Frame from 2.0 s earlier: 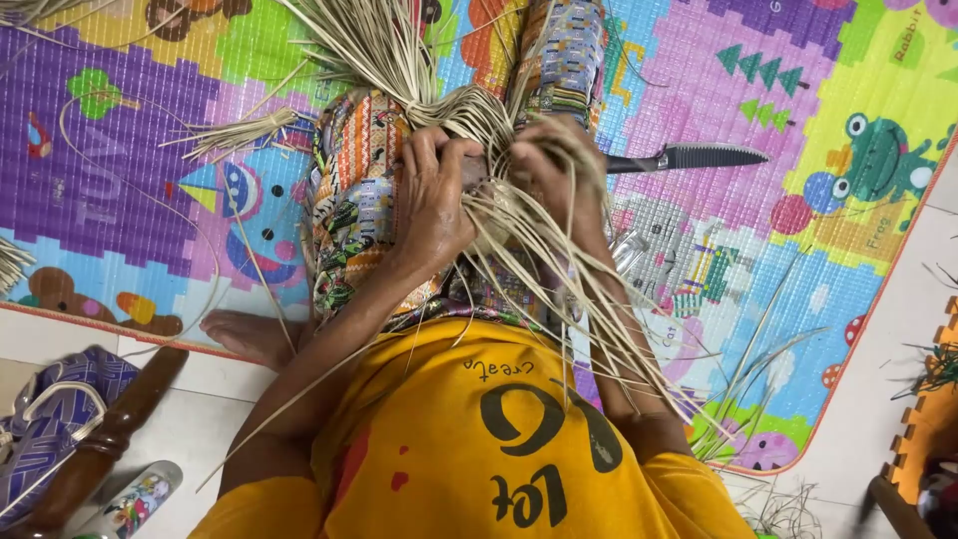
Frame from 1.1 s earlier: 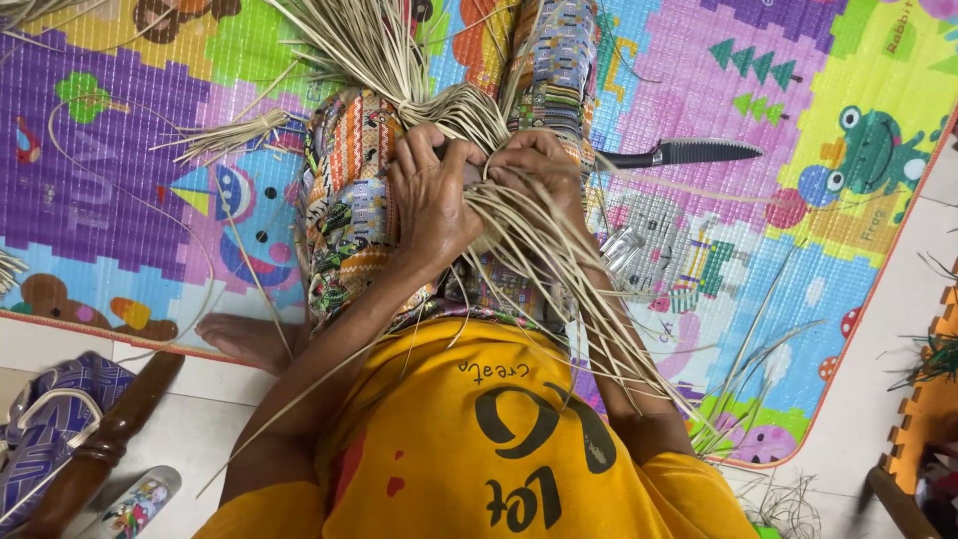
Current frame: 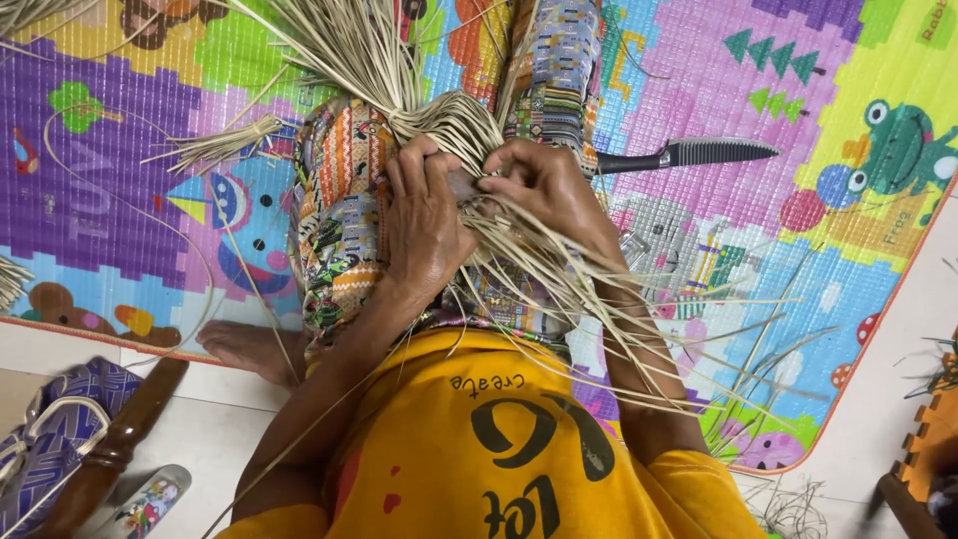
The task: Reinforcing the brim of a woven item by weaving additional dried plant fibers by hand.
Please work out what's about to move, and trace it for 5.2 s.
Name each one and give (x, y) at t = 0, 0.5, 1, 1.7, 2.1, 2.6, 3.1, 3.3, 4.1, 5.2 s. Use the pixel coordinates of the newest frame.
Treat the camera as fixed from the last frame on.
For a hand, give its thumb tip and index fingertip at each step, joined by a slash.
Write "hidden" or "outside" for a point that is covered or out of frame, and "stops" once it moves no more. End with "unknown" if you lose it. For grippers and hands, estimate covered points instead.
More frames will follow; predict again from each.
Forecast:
partly woven straw item with long loose fibers: (470, 180) (471, 177) (467, 181) (466, 177) (462, 174) (466, 177) (474, 181) (472, 178) (471, 188) (540, 222)
left hand: (440, 210)/(456, 177) (437, 213)/(458, 168) (453, 202)/(475, 171) (452, 207)/(458, 155) (442, 207)/(451, 153) (468, 195)/(452, 154) (458, 204)/(457, 163) (456, 198)/(450, 155) (464, 205)/(447, 130) (497, 218)/(513, 172)
right hand: (485, 195)/(483, 177) (489, 164)/(495, 160) (483, 182)/(480, 170) (477, 169)/(478, 135) (486, 160)/(481, 155) (483, 148)/(479, 142) (463, 144)/(467, 137) (451, 169)/(456, 156) (447, 168)/(447, 149) (860, 227)/(851, 240)

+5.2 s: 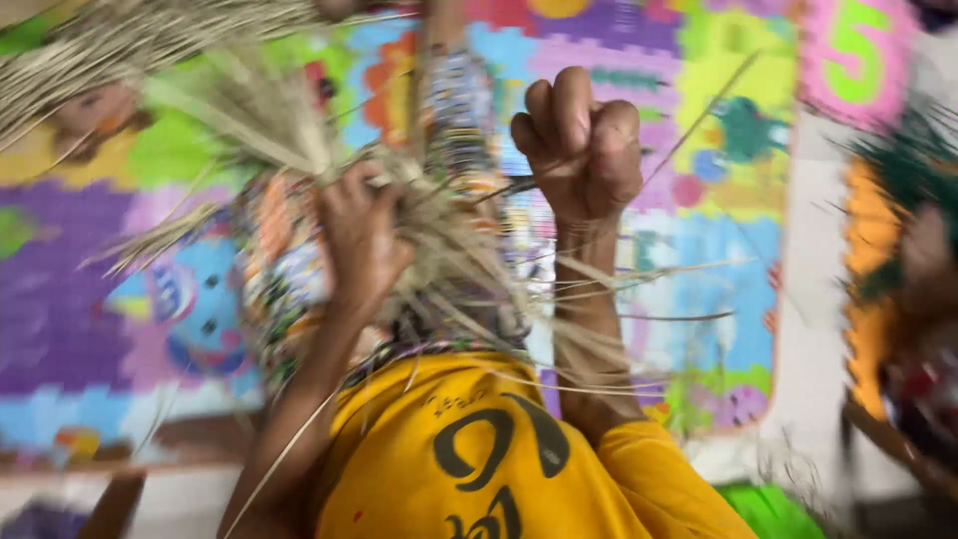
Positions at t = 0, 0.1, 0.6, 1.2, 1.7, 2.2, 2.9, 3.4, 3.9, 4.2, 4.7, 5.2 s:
partly woven straw item with long loose fibers: (419, 222) (391, 219) (405, 215) (386, 225) (379, 223) (358, 216) (383, 239) (370, 233) (369, 230) (364, 235) (352, 220) (345, 234)
left hand: (400, 240)/(401, 197) (377, 238)/(388, 212) (395, 202)/(387, 192) (156, 70)/(177, 85) (445, 282)/(438, 248) (403, 299)/(402, 296) (390, 245)/(382, 239) (281, 339)/(301, 340) (363, 244)/(352, 255) (331, 272)/(322, 275) (321, 269)/(323, 253) (329, 264)/(323, 265)
right hand: (611, 143)/(609, 154) (672, 117)/(623, 143) (351, 322)/(320, 318) (579, 357)/(571, 384) (432, 216)/(427, 206) (371, 234)/(363, 222) (500, 189)/(506, 171) (405, 220)/(400, 207) (409, 231)/(401, 224) (407, 225)/(391, 222) (347, 255)/(334, 245) (331, 203)/(330, 205)

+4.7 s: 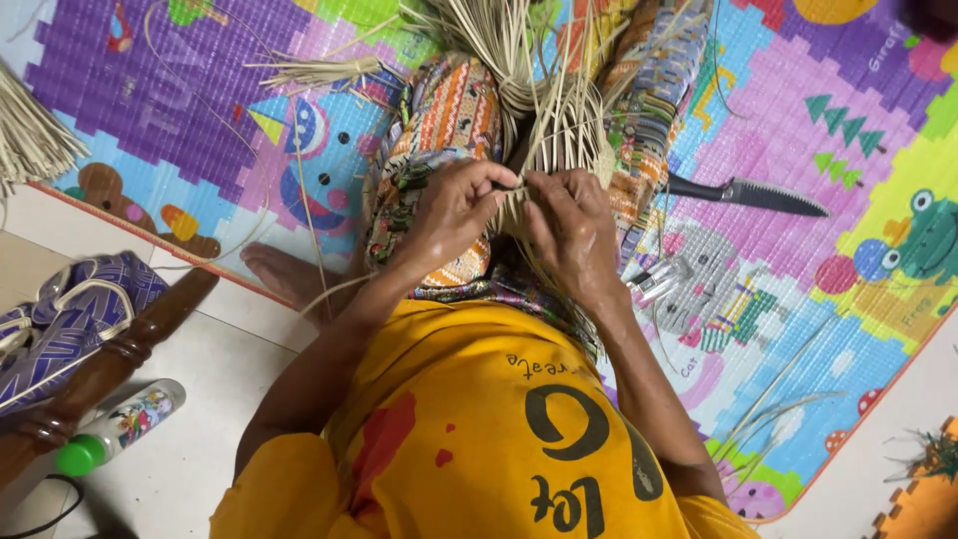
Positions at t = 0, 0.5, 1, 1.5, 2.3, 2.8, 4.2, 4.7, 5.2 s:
partly woven straw item with long loose fibers: (557, 165) (551, 178) (558, 182) (557, 183) (563, 169) (566, 170) (546, 186) (554, 182) (556, 173)
left hand: (496, 195)/(510, 181) (507, 195)/(502, 193) (505, 198)/(518, 183) (498, 194)/(514, 184) (441, 124)/(431, 132) (342, 168)/(348, 163) (509, 189)/(522, 166) (512, 192)/(518, 156) (513, 187)/(522, 170)
right hand: (534, 197)/(527, 180) (570, 145)/(567, 146) (555, 187)/(554, 183) (544, 288)/(535, 288) (515, 193)/(519, 191) (515, 194)/(519, 189) (525, 171)/(532, 150) (520, 170)/(524, 174) (531, 200)/(523, 186)

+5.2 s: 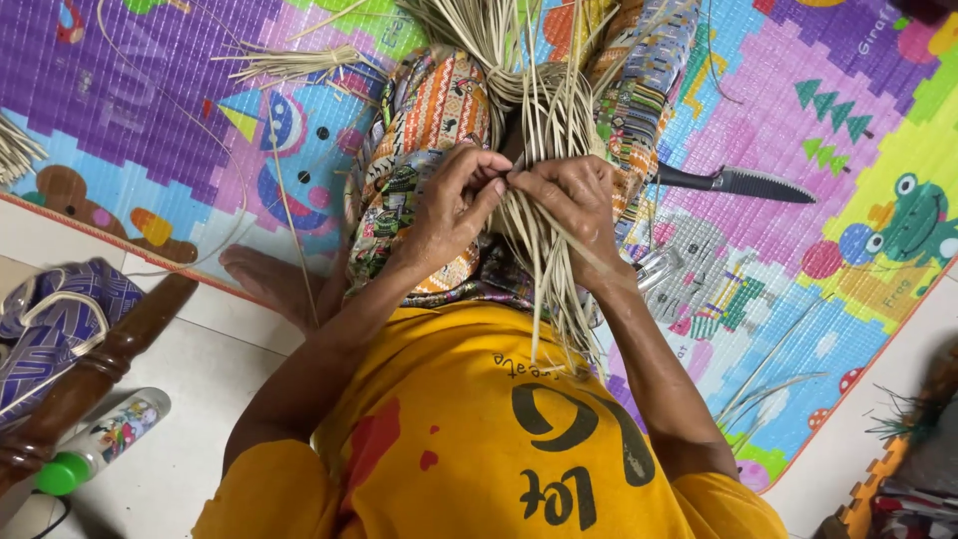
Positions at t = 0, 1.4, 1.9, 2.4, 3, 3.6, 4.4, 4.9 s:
partly woven straw item with long loose fibers: (542, 168) (549, 181) (538, 178) (546, 178) (542, 185) (539, 182) (599, 193) (569, 222)
left hand: (497, 182)/(506, 164) (507, 186)/(536, 129) (507, 180)/(514, 154) (507, 180)/(511, 161) (517, 182)/(525, 158) (517, 182)/(525, 158) (572, 198)/(585, 125) (550, 190)/(588, 145)
right hand: (517, 196)/(508, 182) (581, 198)/(598, 121) (526, 181)/(535, 171) (520, 199)/(524, 196) (534, 179)/(541, 179) (530, 171)/(536, 168) (648, 155)/(664, 128) (574, 204)/(573, 168)

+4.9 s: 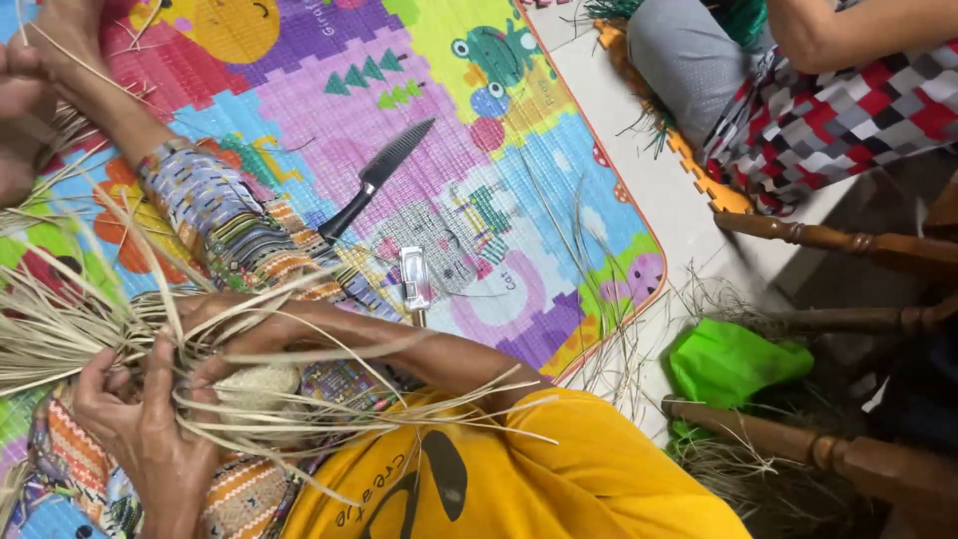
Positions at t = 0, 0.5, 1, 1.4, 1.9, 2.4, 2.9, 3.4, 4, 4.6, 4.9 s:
partly woven straw item with long loose fibers: (232, 382) (203, 381) (175, 366) (174, 365) (171, 366) (165, 363) (166, 361) (174, 353) (182, 350) (180, 355) (176, 358)
left hand: (195, 378)/(161, 332) (196, 388)/(169, 378) (181, 359)/(153, 362) (170, 363)/(135, 370) (180, 359)/(141, 358) (174, 362)/(151, 373) (181, 361)/(130, 360) (177, 347)/(177, 349) (182, 343)/(181, 356) (189, 346)/(163, 356) (184, 347)/(170, 360)
right hand: (197, 386)/(162, 367) (232, 358)/(200, 360) (194, 371)/(192, 355) (153, 340)/(146, 341) (195, 362)/(183, 360) (194, 358)/(189, 353) (139, 306)/(148, 311) (210, 343)/(169, 322) (213, 337)/(205, 332) (183, 338)/(176, 327) (206, 339)/(201, 332)

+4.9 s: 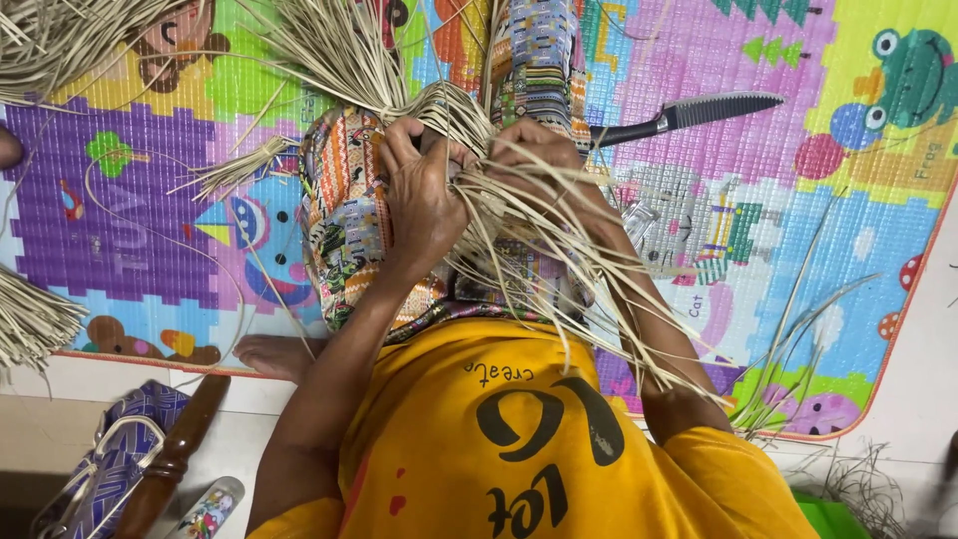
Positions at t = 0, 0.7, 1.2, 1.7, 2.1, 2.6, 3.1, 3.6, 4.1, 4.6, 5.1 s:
partly woven straw item with long loose fibers: (464, 172) (466, 170) (470, 153) (464, 160) (472, 166) (471, 172) (465, 178) (482, 176) (457, 168) (451, 175) (436, 176)
left hand: (477, 168)/(466, 171) (434, 182)/(456, 147) (459, 170)/(467, 146) (465, 168)/(468, 140) (472, 160)/(470, 140) (472, 157)/(468, 141) (458, 158)/(473, 131) (525, 167)/(498, 129) outside (401, 206)/(404, 196) (406, 189)/(402, 186)
right hand: (490, 173)/(489, 165) (489, 147)/(484, 142) (490, 134)/(480, 121) (486, 116)/(490, 127) (477, 120)/(475, 115) (477, 124)/(464, 96) (753, 106)/(727, 129) (489, 208)/(477, 188) (642, 345)/(626, 347) (514, 186)/(517, 180) (482, 155)/(474, 145)

